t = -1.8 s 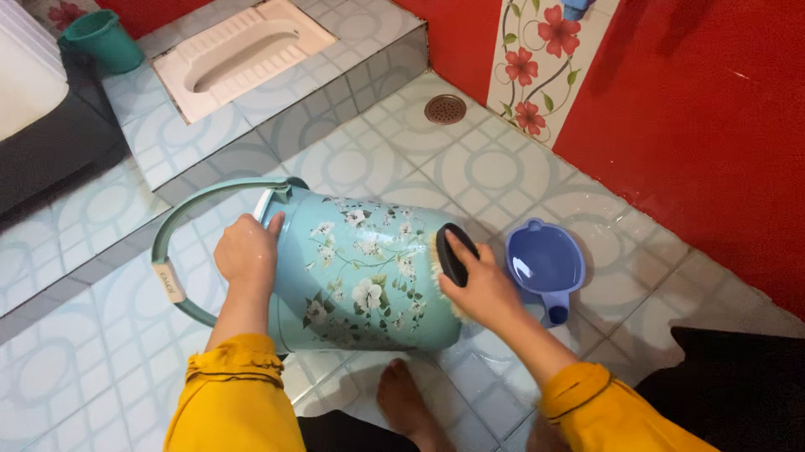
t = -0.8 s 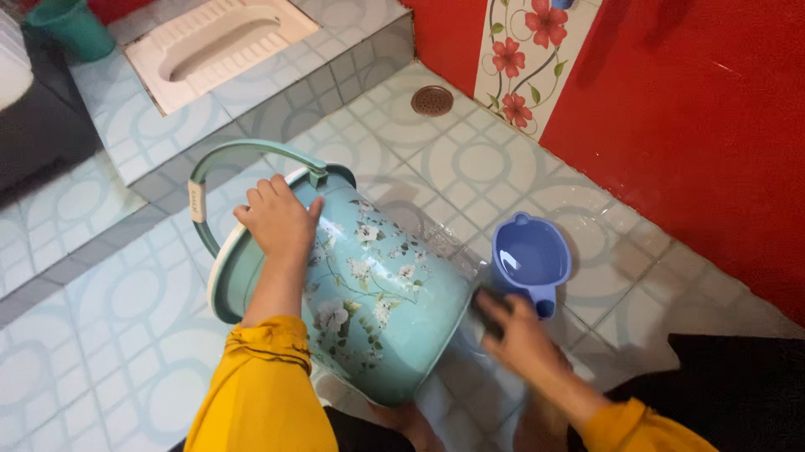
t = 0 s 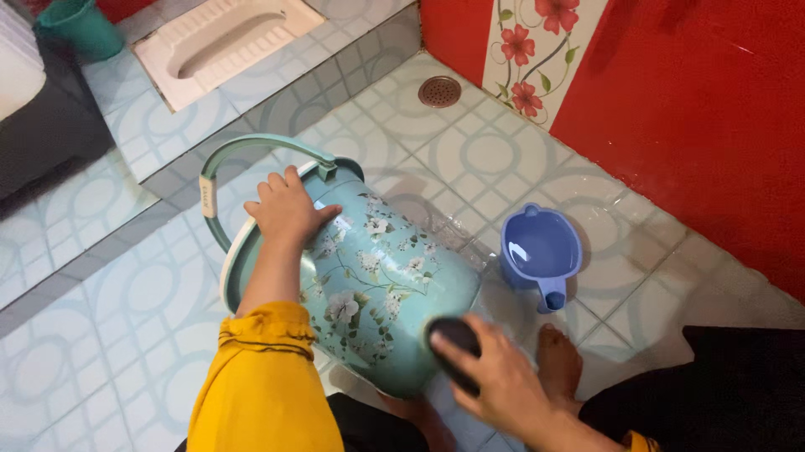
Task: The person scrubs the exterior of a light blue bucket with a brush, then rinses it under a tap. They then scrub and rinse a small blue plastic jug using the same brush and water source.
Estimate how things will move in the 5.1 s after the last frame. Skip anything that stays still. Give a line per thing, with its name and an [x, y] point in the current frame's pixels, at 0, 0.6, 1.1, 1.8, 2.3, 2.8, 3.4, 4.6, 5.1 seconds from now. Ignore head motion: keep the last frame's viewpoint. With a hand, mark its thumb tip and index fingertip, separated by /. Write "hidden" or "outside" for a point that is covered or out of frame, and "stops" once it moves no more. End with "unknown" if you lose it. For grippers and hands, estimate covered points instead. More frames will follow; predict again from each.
black scrub brush: [454, 352] [465, 310] [436, 339] [479, 274] [470, 275] [397, 359] [424, 335] [447, 355] [453, 354]
left hand: [339, 212]/[290, 169] [327, 215]/[283, 167] [331, 221]/[291, 172] [336, 217]/[297, 166] [334, 218]/[295, 169] [334, 220]/[288, 174] [334, 214]/[286, 183] [300, 194]/[278, 207] [296, 192]/[276, 205]
right hand: [454, 381]/[441, 331] [459, 341]/[455, 285] [438, 374]/[422, 320] [461, 293]/[470, 244] [459, 298]/[464, 246] [412, 399]/[378, 344] [426, 368]/[411, 307] [442, 382]/[439, 318] [462, 392]/[441, 328]

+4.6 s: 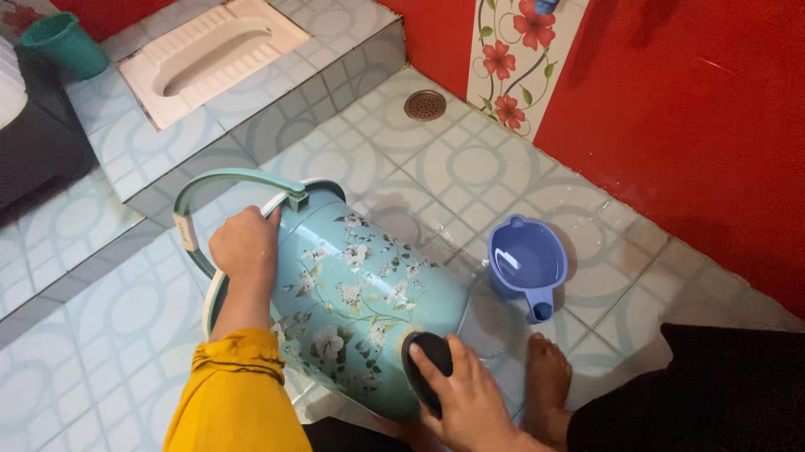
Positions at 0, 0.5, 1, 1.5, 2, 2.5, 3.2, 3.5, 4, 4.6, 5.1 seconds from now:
light blue floral bucket: [342, 299] [339, 298] [336, 304] [336, 309] [362, 294] [341, 301] [348, 292] [347, 294] [350, 293] [345, 298] [345, 299]
black scrub brush: [429, 369] [434, 368] [411, 362] [437, 274] [467, 297] [442, 305] [459, 344] [478, 325] [466, 346] [468, 323] [471, 328]
left hand: [279, 212]/[257, 226] [275, 211]/[255, 224] [270, 219]/[250, 233] [267, 223]/[249, 238] [264, 243]/[253, 255] [310, 213]/[280, 196] [329, 204]/[293, 180] [330, 206]/[294, 183] [325, 204]/[290, 184] [307, 197]/[279, 210] [306, 200]/[280, 215]
right hand: [424, 397]/[420, 333] [445, 406]/[422, 343] [435, 397]/[388, 350] [428, 310]/[430, 252] [460, 332]/[460, 261] [452, 345]/[435, 276] [450, 370]/[462, 306] [466, 342]/[487, 292] [453, 364]/[470, 307] [457, 338]/[475, 290] [461, 345]/[481, 299]

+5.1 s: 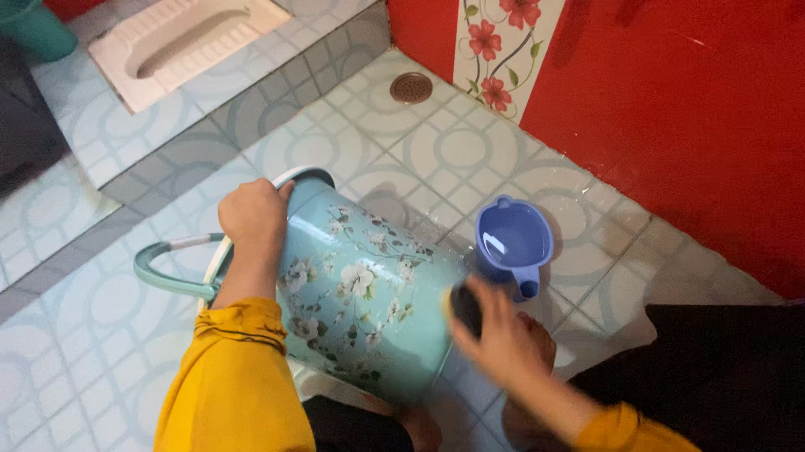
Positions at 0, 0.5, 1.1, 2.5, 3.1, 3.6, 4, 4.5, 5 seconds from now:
light blue floral bucket: [337, 286] [339, 292] [339, 296] [339, 286] [346, 296] [342, 299] [341, 306] [345, 295] [338, 294]
black scrub brush: [464, 311] [432, 373] [427, 343] [450, 238] [391, 323] [436, 334] [338, 235] [421, 347] [391, 228]
left hand: [293, 186]/[267, 202] [292, 186]/[266, 202] [295, 188]/[272, 204] [287, 183]/[265, 199] [307, 187]/[283, 201] [307, 188]/[283, 202] [317, 184]/[290, 200] [314, 182]/[289, 196] [288, 193]/[268, 208]
right hand: [454, 329]/[474, 283] [428, 407]/[422, 346] [416, 376]/[418, 315] [434, 243]/[460, 210] [386, 352]/[378, 293] [435, 362]/[420, 298] [333, 252]/[336, 200] [425, 371]/[401, 314] [380, 241]/[399, 196]

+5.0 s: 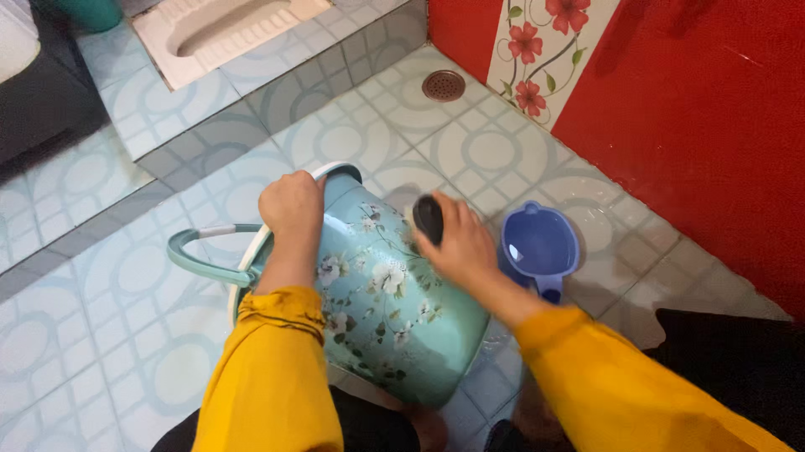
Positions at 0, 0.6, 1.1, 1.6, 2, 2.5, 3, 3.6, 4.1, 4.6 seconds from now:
light blue floral bucket: [365, 284] [367, 277] [362, 284] [365, 281] [351, 278] [348, 282] [348, 279] [345, 280] [340, 276] [344, 282]
black scrub brush: [428, 222] [484, 261] [411, 368] [504, 279] [444, 276] [465, 280] [468, 306] [481, 288] [474, 289] [469, 303]
left hand: [325, 180]/[305, 194] [326, 177]/[302, 189] [320, 187]/[295, 202] [263, 240]/[249, 256] [299, 172]/[274, 182] [301, 184]/[276, 191] [293, 178]/[270, 194] [293, 185]/[268, 202] [286, 188]/[264, 203] [287, 189]/[268, 203]
right hand: [416, 234]/[438, 191] [474, 258]/[493, 231] [412, 398]/[412, 331] [496, 253]/[511, 246] [432, 292]/[448, 249] [448, 290]/[463, 247] [459, 326]/[471, 268] [470, 301]/[490, 255] [459, 301]/[480, 255] [453, 313]/[476, 265]

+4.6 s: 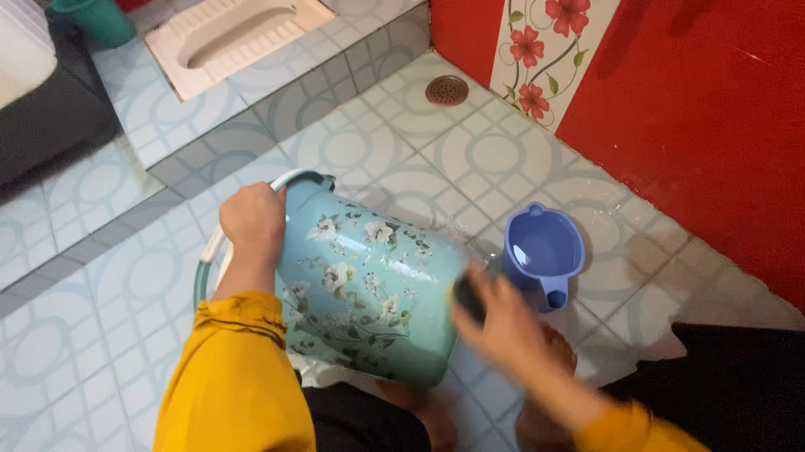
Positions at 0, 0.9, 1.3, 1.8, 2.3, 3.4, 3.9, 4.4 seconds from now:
light blue floral bucket: [345, 281] [354, 297] [356, 296] [358, 288] [362, 289] [363, 288] [357, 287] [365, 277]
black scrub brush: [468, 301] [435, 376] [473, 256] [495, 280] [500, 288] [499, 278] [493, 281] [503, 278]
left hand: [287, 189]/[268, 203] [307, 181]/[294, 187] [319, 176]/[305, 183] [322, 177]/[302, 186] [326, 177]/[305, 186] [323, 180]/[300, 193] [315, 179]/[290, 194] [280, 238]/[256, 264]
right hand: [452, 312]/[475, 264] [433, 404]/[424, 336] [458, 266]/[480, 222] [483, 273]/[513, 243] [486, 257]/[512, 237] [482, 242]/[505, 232] [475, 246]/[492, 240] [489, 249]/[511, 227]

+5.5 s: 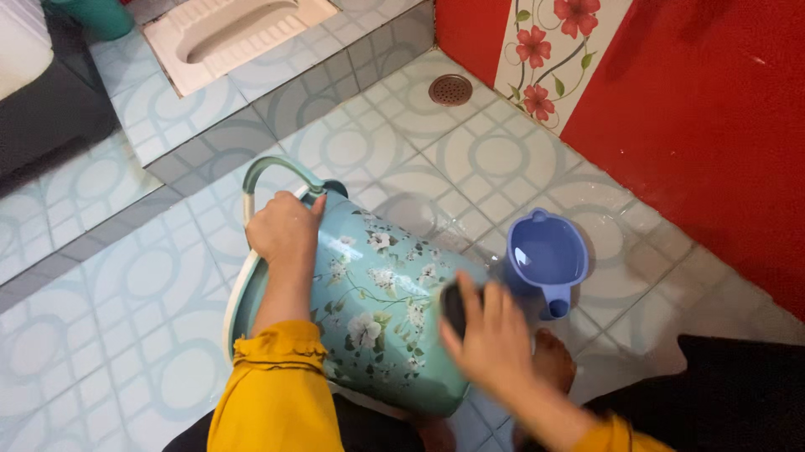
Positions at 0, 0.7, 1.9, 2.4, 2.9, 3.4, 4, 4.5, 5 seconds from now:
light blue floral bucket: [357, 306] [368, 315] [362, 312] [397, 271] [391, 238] [391, 257] [393, 274] [386, 254] [395, 257]
black scrub brush: [454, 311] [457, 348] [449, 236] [372, 280] [378, 247] [424, 187] [434, 198] [405, 250] [383, 252]
left hand: [324, 203]/[289, 218] [334, 202]/[299, 214] [266, 247]/[257, 251] [324, 269]/[303, 265] [387, 313]/[360, 306] [412, 356]/[400, 352] [367, 280]/[373, 276] [374, 283]/[378, 271] [380, 328]/[384, 302]
right hand: [443, 325]/[466, 274] [446, 352]/[466, 289] [433, 241]/[469, 205] [372, 314]/[365, 261] [368, 275]/[372, 235] [414, 214]/[418, 173] [425, 224]/[428, 182] [396, 276]/[397, 228] [388, 286]/[371, 234]

